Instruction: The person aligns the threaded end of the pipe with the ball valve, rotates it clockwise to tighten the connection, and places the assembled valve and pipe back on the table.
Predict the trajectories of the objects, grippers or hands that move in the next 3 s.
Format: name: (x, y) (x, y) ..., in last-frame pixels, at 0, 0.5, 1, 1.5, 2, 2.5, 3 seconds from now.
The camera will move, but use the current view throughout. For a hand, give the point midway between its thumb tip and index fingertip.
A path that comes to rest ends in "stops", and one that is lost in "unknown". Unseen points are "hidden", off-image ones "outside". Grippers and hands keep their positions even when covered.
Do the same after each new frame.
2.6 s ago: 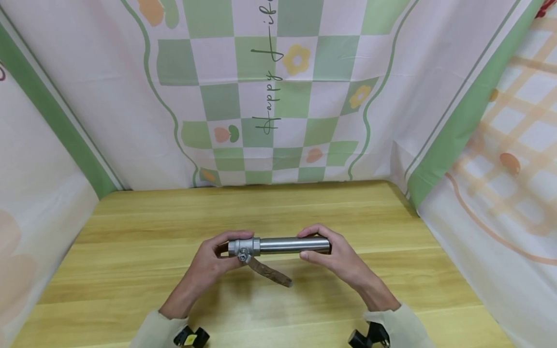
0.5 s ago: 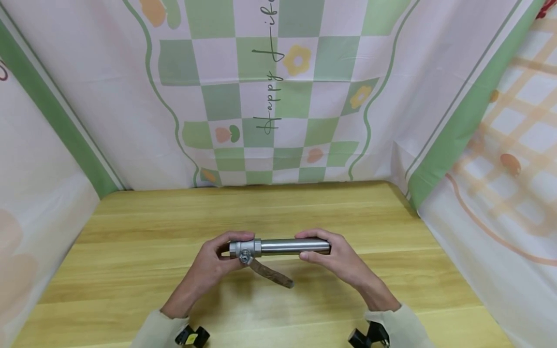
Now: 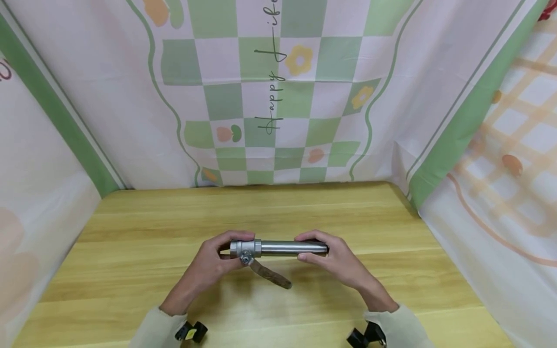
metal ball valve with brown lever: (246, 250) (246, 252) (239, 241) (229, 222) (227, 214) stops
shiny steel pipe: (294, 248) (293, 250) (282, 240) (264, 220) (256, 211) stops
left hand: (263, 249) (263, 251) (256, 242) (243, 223) (241, 216) stops
right hand: (308, 249) (305, 250) (298, 242) (282, 220) (274, 212) stops

